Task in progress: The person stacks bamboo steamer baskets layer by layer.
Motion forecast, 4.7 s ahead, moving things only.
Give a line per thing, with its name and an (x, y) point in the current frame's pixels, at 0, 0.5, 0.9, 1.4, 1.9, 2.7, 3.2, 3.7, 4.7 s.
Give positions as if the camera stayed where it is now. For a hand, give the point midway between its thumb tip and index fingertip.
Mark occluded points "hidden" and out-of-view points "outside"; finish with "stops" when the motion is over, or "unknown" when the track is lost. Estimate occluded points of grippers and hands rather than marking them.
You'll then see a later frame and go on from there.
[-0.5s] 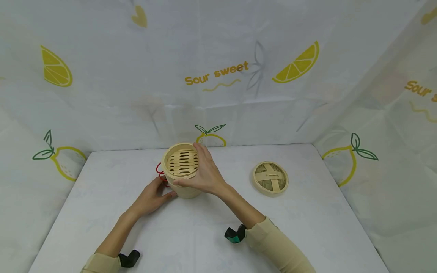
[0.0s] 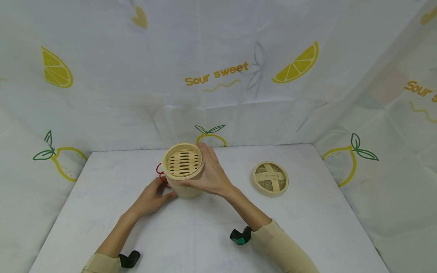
right hand: (194, 162) (208, 163) (220, 165) (232, 168) (249, 171) (270, 175) (275, 176) stops

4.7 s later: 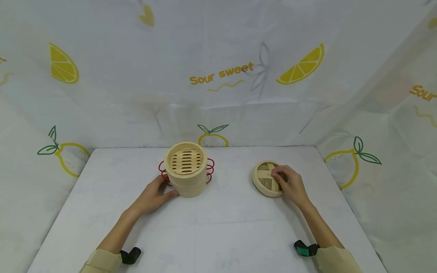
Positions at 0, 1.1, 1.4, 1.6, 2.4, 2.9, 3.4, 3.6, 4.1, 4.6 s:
round woven bamboo steamer lid: (269, 178) (262, 168) (257, 165) (254, 164) (239, 157) (235, 156) (229, 154) (226, 153) (220, 150) (212, 149)
right hand: (278, 175) (271, 166) (268, 163) (265, 161) (250, 155) (247, 153) (241, 152) (239, 150) (232, 148) (224, 146)

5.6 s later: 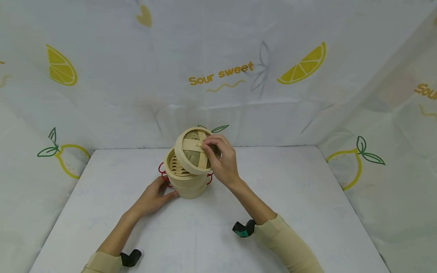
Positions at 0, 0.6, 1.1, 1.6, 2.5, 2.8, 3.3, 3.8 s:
round woven bamboo steamer lid: (195, 149) (188, 149) (185, 152) (183, 153) (183, 156) stops
right hand: (207, 146) (200, 146) (194, 148) (190, 149) (188, 151) stops

